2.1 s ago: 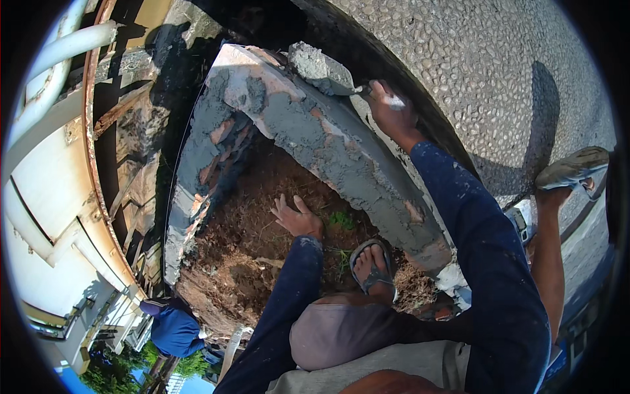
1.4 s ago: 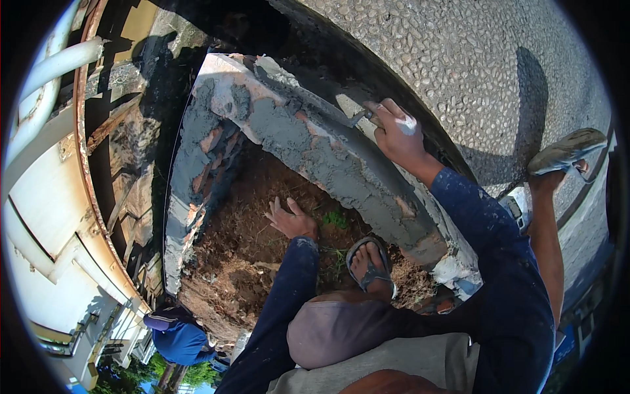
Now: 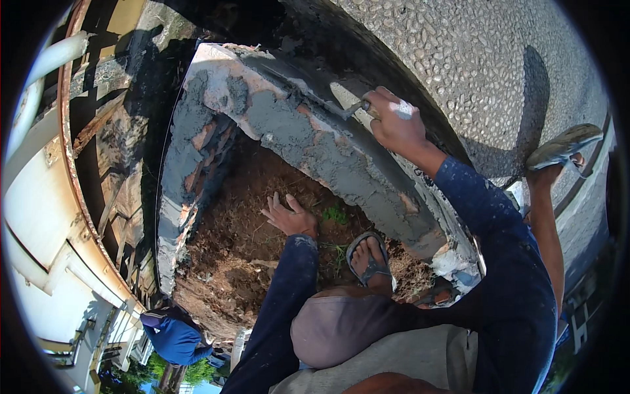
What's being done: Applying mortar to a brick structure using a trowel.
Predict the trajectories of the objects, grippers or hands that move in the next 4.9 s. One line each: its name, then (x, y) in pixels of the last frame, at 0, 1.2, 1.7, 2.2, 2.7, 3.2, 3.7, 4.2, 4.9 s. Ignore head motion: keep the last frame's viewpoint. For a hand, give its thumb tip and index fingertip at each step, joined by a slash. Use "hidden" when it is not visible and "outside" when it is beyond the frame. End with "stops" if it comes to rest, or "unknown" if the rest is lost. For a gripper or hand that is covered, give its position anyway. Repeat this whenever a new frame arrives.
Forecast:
pointed trowel with wooden handle: (325, 105) (339, 125) (372, 104) (363, 102) (331, 79) (313, 98) (308, 69) (317, 95) (367, 97)
right hand: (379, 119)/(369, 97) (397, 144)/(392, 128) (404, 124)/(403, 109) (403, 136)/(401, 120) (370, 95)/(365, 82) (372, 118)/(366, 100) (345, 76)/(345, 74) (371, 108)/(362, 92) (399, 126)/(395, 113)

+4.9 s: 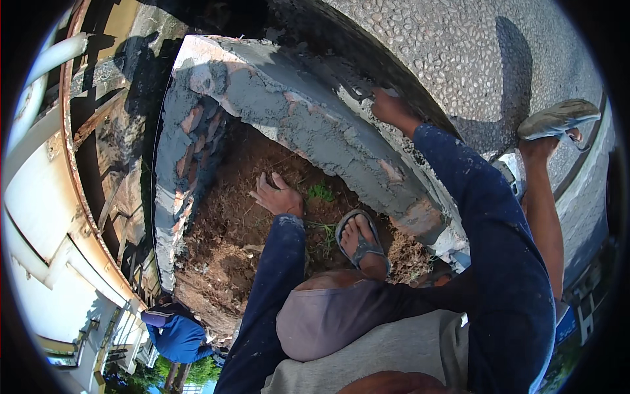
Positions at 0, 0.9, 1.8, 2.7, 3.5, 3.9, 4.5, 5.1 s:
pointed trowel with wooden handle: (345, 79) (398, 164) hidden hidden hidden hidden hidden hidden
rectangular finishing trowel with black handle: (510, 172) (510, 172) (510, 172) (473, 189) (313, 69) (324, 73) (334, 71) (310, 64)
right hand: (378, 105)/(374, 93) (441, 187)/(434, 174) unknown

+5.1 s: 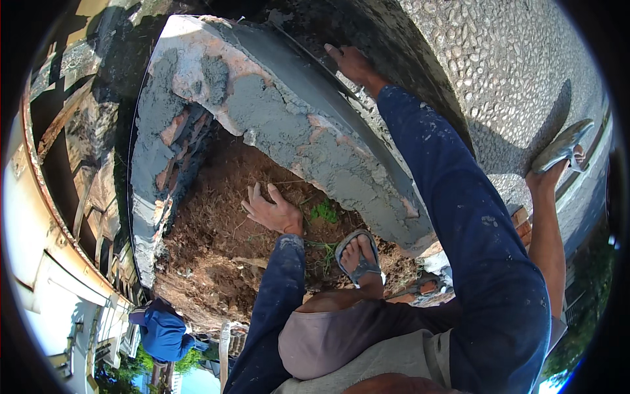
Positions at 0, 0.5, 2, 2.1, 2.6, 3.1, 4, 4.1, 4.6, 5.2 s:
rectangular finishing trowel with black handle: (315, 59) (316, 74) (354, 156) (383, 151) (344, 101) (372, 147) (506, 257) (573, 314) (589, 253) (560, 117)
left hand: (270, 185)/(256, 185) (272, 185)/(258, 185) (272, 187)/(257, 186) (270, 189)/(256, 187) (270, 186)/(257, 184) (269, 184)/(256, 183) (267, 177)/(253, 175) (262, 179)/(249, 178) (249, 188)/(236, 183) (80, 89)/(88, 71)
right hand: (325, 47)/(339, 50) (331, 63)/(340, 69) (390, 136)/(394, 141) (408, 141)/(409, 147) (359, 93)/(359, 92) (392, 140)/(394, 144) (518, 287)/(512, 272) (559, 318)/(555, 286) unknown

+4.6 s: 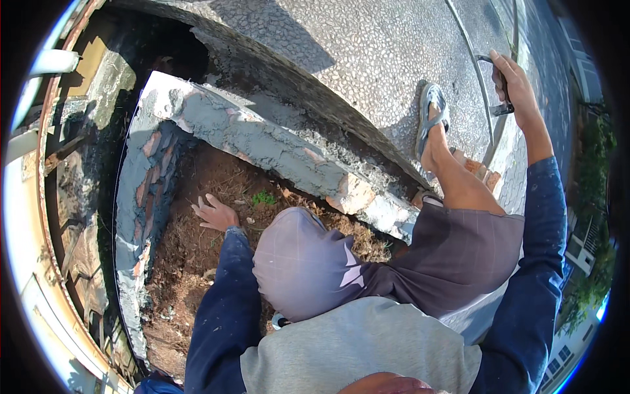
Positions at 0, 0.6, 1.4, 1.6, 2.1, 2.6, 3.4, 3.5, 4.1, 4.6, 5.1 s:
pointed trowel with wooden handle: hidden outside outside outside outside outside (354, 142) (352, 144) (342, 163) (327, 151) (343, 150)
rectangular finishing trowel with black handle: (479, 79) (422, 47) (417, 43) stops
left hand: (207, 195)/(199, 199) (136, 66)/(126, 74) outside outside outside outside (162, 167)/(160, 169) (174, 180)/(171, 182) (238, 203)/(225, 206) (243, 198)/(226, 202) (245, 198)/(228, 202)
right hand: (493, 52)/(497, 74) (435, 49)/(442, 44) outside outside outside outside (389, 161)/(385, 151) (387, 165)/(385, 156) (386, 172)/(379, 167) (369, 165)/(360, 153) (376, 163)/(369, 150)

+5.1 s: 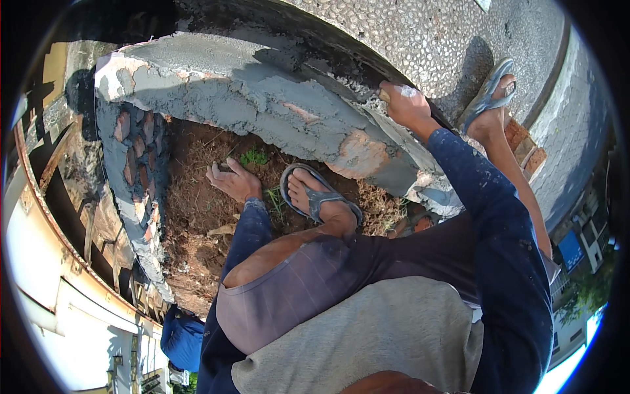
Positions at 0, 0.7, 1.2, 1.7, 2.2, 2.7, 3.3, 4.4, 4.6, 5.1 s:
pointed trowel with wooden handle: (349, 89) (363, 113) (364, 131) (399, 148) (416, 134) (369, 122) (344, 114) (342, 70) (333, 77) (295, 67)
right hand: (394, 107)/(385, 89) (416, 130)/(400, 108) (423, 153)/(411, 132) (445, 171)/(440, 162) (460, 162)/(456, 147) (422, 136)/(414, 115) (412, 133)/(403, 107) (374, 93)/(368, 74) (370, 93)/(362, 76) (338, 80)/(322, 66)

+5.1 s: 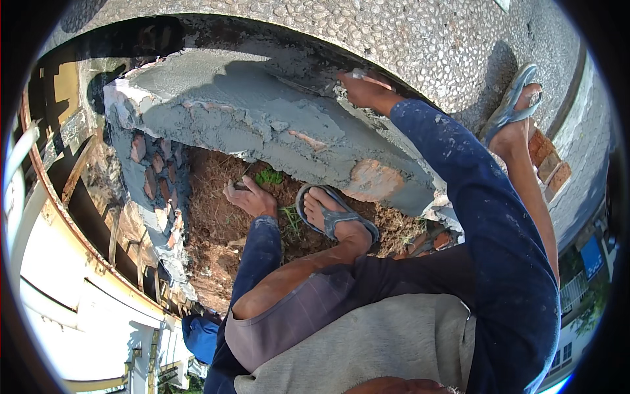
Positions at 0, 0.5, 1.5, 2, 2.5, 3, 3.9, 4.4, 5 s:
pointed trowel with wooden handle: (310, 79) (362, 81) (341, 124) (314, 89) outside outside stops
rectangular finishing trowel with black handle: (503, 4) (503, 4) (503, 4) (503, 4) (503, 4) outside (348, 89) (324, 90) (314, 93)
right hand: (355, 92)/(338, 77) (399, 96)/(389, 79) (403, 132)/(391, 114) (403, 108)/(396, 81) (460, 4)/outside unknown

